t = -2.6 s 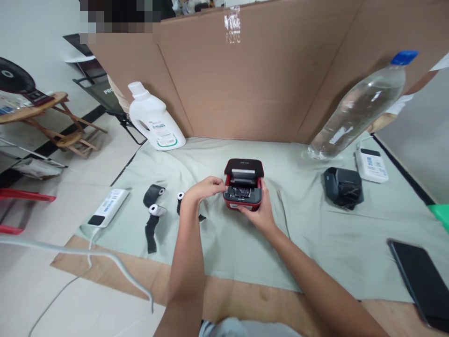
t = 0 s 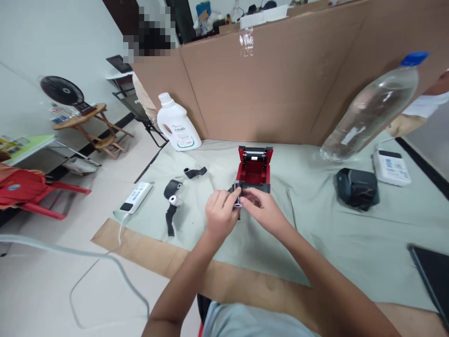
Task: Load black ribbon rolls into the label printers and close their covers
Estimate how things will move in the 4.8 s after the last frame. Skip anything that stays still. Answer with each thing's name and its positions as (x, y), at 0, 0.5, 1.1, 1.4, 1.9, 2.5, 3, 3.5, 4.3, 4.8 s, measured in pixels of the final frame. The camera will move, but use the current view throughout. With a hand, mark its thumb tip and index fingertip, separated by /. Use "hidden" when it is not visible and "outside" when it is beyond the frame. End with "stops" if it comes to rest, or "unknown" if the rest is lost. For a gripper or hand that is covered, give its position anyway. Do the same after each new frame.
red and black label printer: (253, 173) (253, 173) (253, 173) (253, 173) (254, 180) (253, 180) (255, 182) (254, 183) (224, 161) (185, 158)
thin black ribbon roll: (192, 172) (192, 172) (192, 172) (192, 172) (192, 172) (192, 172) (192, 172) (194, 192) (198, 197) (198, 197)
black ribbon roll with white core: (238, 199) (243, 200) (248, 187) (247, 186) (247, 191) hidden hidden hidden hidden hidden
left hand: (236, 199)/(239, 190) (252, 211)/(236, 190) (248, 203)/(251, 195) (249, 202)/(254, 195) (248, 205)/(252, 204) (240, 179)/(233, 183) (214, 173)/(214, 172) (192, 192)/(194, 185) (208, 157)/(215, 160) (174, 156)/(176, 158)
right hand: (241, 198)/(237, 195) (259, 200)/(250, 195) (254, 176)/(249, 177) (250, 175)/(251, 179) (268, 168)/(269, 163) (265, 179)/(268, 166) (275, 180)/(274, 171) (272, 178)/(271, 171) (226, 178)/(233, 156) (189, 169)/(193, 154)

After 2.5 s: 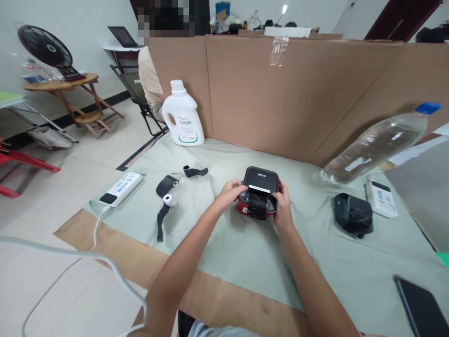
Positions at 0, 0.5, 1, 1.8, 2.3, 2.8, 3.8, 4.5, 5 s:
red and black label printer: (259, 192) (259, 193) (258, 194) (232, 167) (186, 155) stops
small dark blue label printer: (353, 214) (353, 214) (353, 214) (353, 214) (353, 214) (353, 214) (266, 200) stops
thin black ribbon roll: (191, 171) (191, 171) (193, 193) (197, 201) stops
left hand: (248, 189)/(238, 191) (219, 177)/(219, 176) (191, 193)/(194, 186) (216, 159)/(222, 163) (175, 150)/(177, 152) (169, 151)/(171, 148) (253, 234)/(259, 228) (253, 191)/(255, 192) (256, 195)/(253, 198)
right hand: (273, 193)/(276, 179) (281, 195)/(279, 185) (279, 193)/(277, 185) (233, 185)/(243, 163) (189, 167)/(196, 152) (199, 172)/(205, 157) (258, 199)/(272, 185) (279, 187)/(271, 186) (280, 187)/(271, 187)

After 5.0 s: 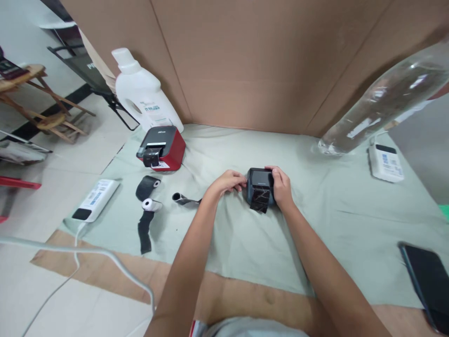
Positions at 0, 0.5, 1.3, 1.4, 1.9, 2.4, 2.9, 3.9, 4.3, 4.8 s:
left hand: (249, 182)/(245, 185) (250, 181)/(247, 183) (251, 181)/(248, 184) (251, 181)/(247, 184) (252, 180)/(247, 183) (248, 175)/(249, 166) (249, 172)/(252, 165) (250, 166)/(250, 165) (249, 167)/(250, 166) (247, 174)/(251, 168)
right hand: (274, 169)/(265, 170) (276, 168)/(265, 169) (274, 169)/(266, 169) (274, 169)/(266, 169) (274, 169)/(266, 169) (275, 168)/(268, 167) (276, 169)/(272, 163) (273, 167)/(272, 160) (273, 167)/(272, 160) (273, 172)/(272, 163)

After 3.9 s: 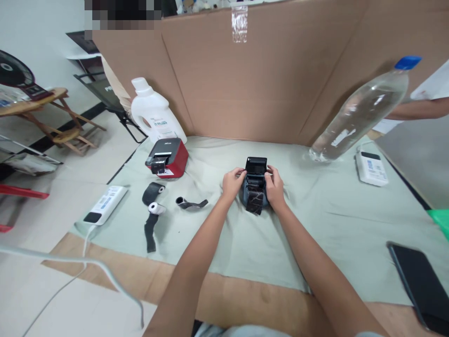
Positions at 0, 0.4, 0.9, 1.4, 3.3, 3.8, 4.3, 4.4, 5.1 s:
left hand: (246, 172)/(246, 171) (245, 173)/(246, 172) (243, 179)/(247, 173) (245, 181)/(248, 175) unknown

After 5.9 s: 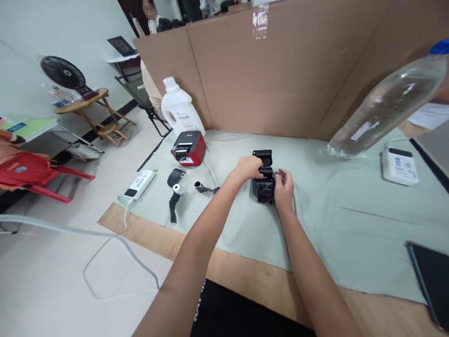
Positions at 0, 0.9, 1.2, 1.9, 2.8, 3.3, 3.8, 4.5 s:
thin black ribbon roll: (202, 188) (202, 188) (202, 188) (202, 188) (255, 166) (263, 170) (264, 175) (265, 179)
black ribbon roll with crinkled tail: (265, 175) (218, 182) (196, 215) (195, 209) stops
left hand: (261, 175)/(260, 170) (219, 186)/(217, 178) (195, 220)/(193, 211) (197, 215)/(196, 206) (255, 166)/(256, 157) (265, 167)/(271, 163) (267, 171)/(270, 169) (271, 190)/(273, 182)
right hand: (277, 175)/(278, 170) (273, 176)/(275, 171) (274, 176)/(275, 172) (274, 176)/(274, 172) (275, 176)/(277, 172) (288, 175)/(286, 172) (287, 174)/(283, 170) (280, 163)/(279, 160)

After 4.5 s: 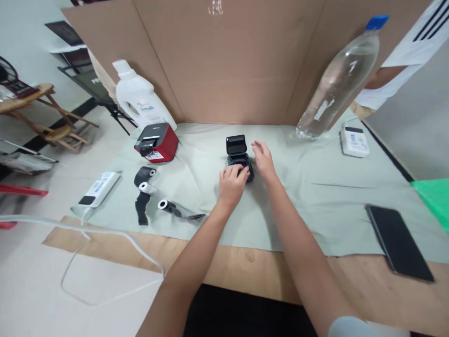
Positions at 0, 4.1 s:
red and black label printer: (157, 142) (245, 157)
left hand: (246, 174)/(247, 167) (224, 162)/(227, 153)
right hand: (252, 147)/(252, 144) (237, 178)/(255, 157)

